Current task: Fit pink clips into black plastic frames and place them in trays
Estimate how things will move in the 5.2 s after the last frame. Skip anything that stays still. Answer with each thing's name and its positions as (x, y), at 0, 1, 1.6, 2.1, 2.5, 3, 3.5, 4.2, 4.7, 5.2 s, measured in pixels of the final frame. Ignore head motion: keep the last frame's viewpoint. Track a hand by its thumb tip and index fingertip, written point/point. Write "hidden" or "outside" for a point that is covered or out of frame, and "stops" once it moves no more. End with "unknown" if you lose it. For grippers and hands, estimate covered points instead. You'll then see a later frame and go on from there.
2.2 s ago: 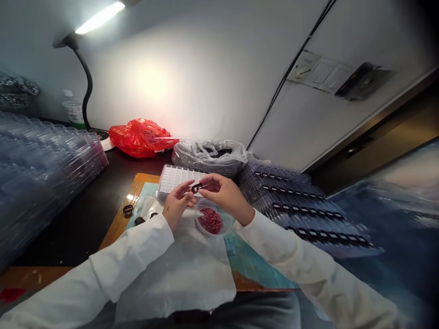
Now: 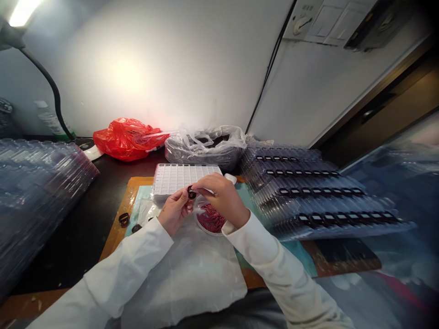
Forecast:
black plastic frame: (191, 192) (187, 190) (187, 187) (188, 188) (191, 188) (196, 194) (198, 198) (195, 194) stops
left hand: (189, 190)/(193, 192) (185, 187)/(190, 184) (185, 185)/(189, 182) (186, 187)/(189, 182) (186, 187)/(190, 183) (193, 193)/(197, 187) (194, 195)/(198, 189) (191, 192)/(197, 190) (191, 192)/(195, 189) (190, 193)/(194, 188)
right hand: (196, 189)/(192, 192) (201, 196)/(187, 187) (215, 194)/(203, 193) (210, 207)/(208, 208) (207, 200)/(202, 202) (203, 191)/(202, 192) (201, 192)/(199, 194) (205, 193)/(198, 194) (204, 194)/(197, 194) (205, 197)/(194, 193)

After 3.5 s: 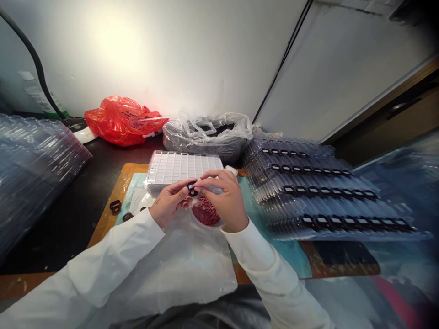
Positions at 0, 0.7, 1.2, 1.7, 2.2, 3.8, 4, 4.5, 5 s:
black plastic frame: (193, 190) (190, 186) (190, 187) (189, 187) (186, 182) hidden hidden hidden hidden
black plastic frame: hidden hidden hidden hidden hidden (143, 240) (143, 240) (144, 242) (189, 204)
right hand: (197, 185)/(195, 186) (200, 186)/(193, 186) (200, 187)/(192, 186) (200, 190)/(188, 185) (190, 192)/(188, 191) (351, 142)/(340, 142) (354, 189)/(342, 170) (206, 247)/(196, 241) (194, 195)/(188, 195)

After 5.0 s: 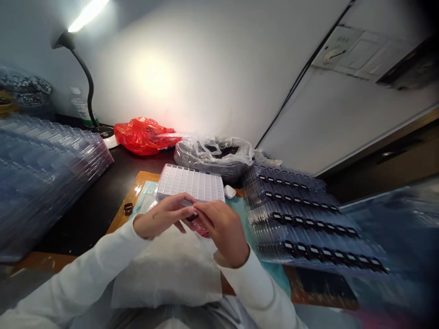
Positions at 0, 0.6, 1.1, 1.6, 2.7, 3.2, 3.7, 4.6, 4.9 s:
black plastic frame: (192, 217) (179, 184) (185, 190) (186, 194) (181, 193) (182, 190) (182, 191) (190, 203) (191, 203)
left hand: (196, 209)/(200, 206) (176, 178)/(182, 179) (179, 187)/(187, 185) (182, 191)/(191, 190) (180, 184)/(185, 186) (180, 182)/(184, 183) (181, 184)/(185, 186) (185, 202)/(193, 196) (186, 203)/(193, 196)
right hand: (197, 211)/(192, 209) (210, 174)/(207, 173) (195, 186)/(192, 186) (191, 192)/(186, 194) (193, 200)/(180, 190) (207, 214)/(200, 217) (202, 213)/(197, 214) (196, 201)/(195, 200) (196, 201)/(195, 201)

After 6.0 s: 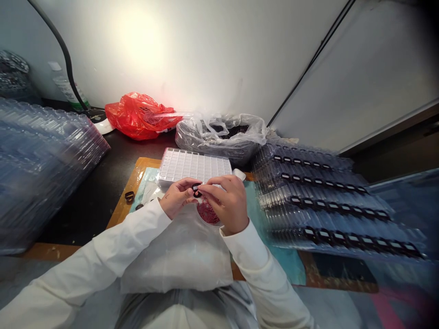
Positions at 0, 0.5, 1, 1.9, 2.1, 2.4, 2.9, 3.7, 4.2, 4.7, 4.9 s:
black plastic frame: (197, 191) (197, 191) (198, 191) (198, 193) (198, 192) (198, 192) (197, 193) (194, 188) (193, 186) (196, 189) (272, 188)
left hand: (193, 189)/(199, 183) (193, 190)/(198, 183) (193, 190)/(199, 184) (196, 193)/(200, 186) (197, 195)/(200, 187) (199, 197)/(199, 186) (193, 193)/(199, 184) (189, 189)/(195, 182) (188, 188)/(193, 181) (193, 190)/(196, 176) (185, 181)/(192, 175)
right hand: (203, 188)/(199, 188) (204, 187)/(201, 190) (204, 189)/(199, 192) (204, 191)/(201, 195) (204, 191)/(202, 194) (202, 192)/(201, 193) (202, 192)/(198, 191) (206, 195)/(194, 187) (208, 196)/(193, 186) (201, 198)/(199, 200) (283, 196)/(277, 196)

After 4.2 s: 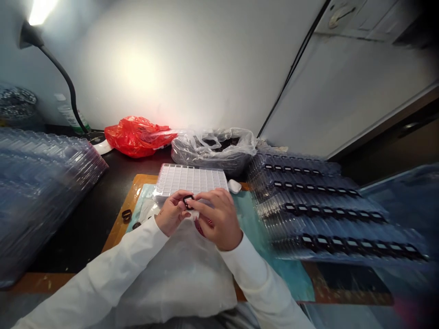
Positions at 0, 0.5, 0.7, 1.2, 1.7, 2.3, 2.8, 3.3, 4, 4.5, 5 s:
black plastic frame: (188, 201) (190, 204) (260, 199) (347, 171) hidden hidden hidden hidden hidden hidden hidden
black plastic frame: hidden hidden hidden hidden hidden (118, 262) (132, 232) (144, 238) (178, 217) (164, 171) (161, 176)
left hand: (183, 203)/(188, 196) (187, 205)/(190, 190) (179, 197)/(187, 190) (168, 191)/(184, 195) (171, 192)/(184, 197) (132, 203)/(134, 194) (139, 238)/(138, 228) (148, 246)/(154, 232) (180, 220)/(182, 196) (162, 169)/(168, 160) (160, 172)/(165, 165)
right hand: (202, 210)/(188, 201) (195, 212)/(194, 214) (271, 206)/(266, 206) (340, 172)/(342, 167) (333, 172)/(334, 163) (290, 193)/(278, 187) (181, 267)/(170, 269) (168, 234)/(161, 235) (180, 222)/(178, 219) (204, 194)/(202, 190) (192, 168)/(194, 163)

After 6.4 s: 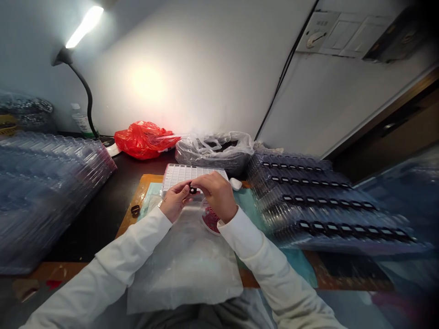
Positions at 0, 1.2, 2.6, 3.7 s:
black plastic frame: (193, 188) (187, 182) (205, 202) (204, 202)
left hand: (190, 186)/(192, 181) (186, 177)/(187, 176) (202, 200)/(204, 194) (200, 200)/(204, 194)
right hand: (196, 184)/(191, 187) (214, 219)/(210, 219) (209, 197)/(206, 195) (205, 200)/(202, 198)

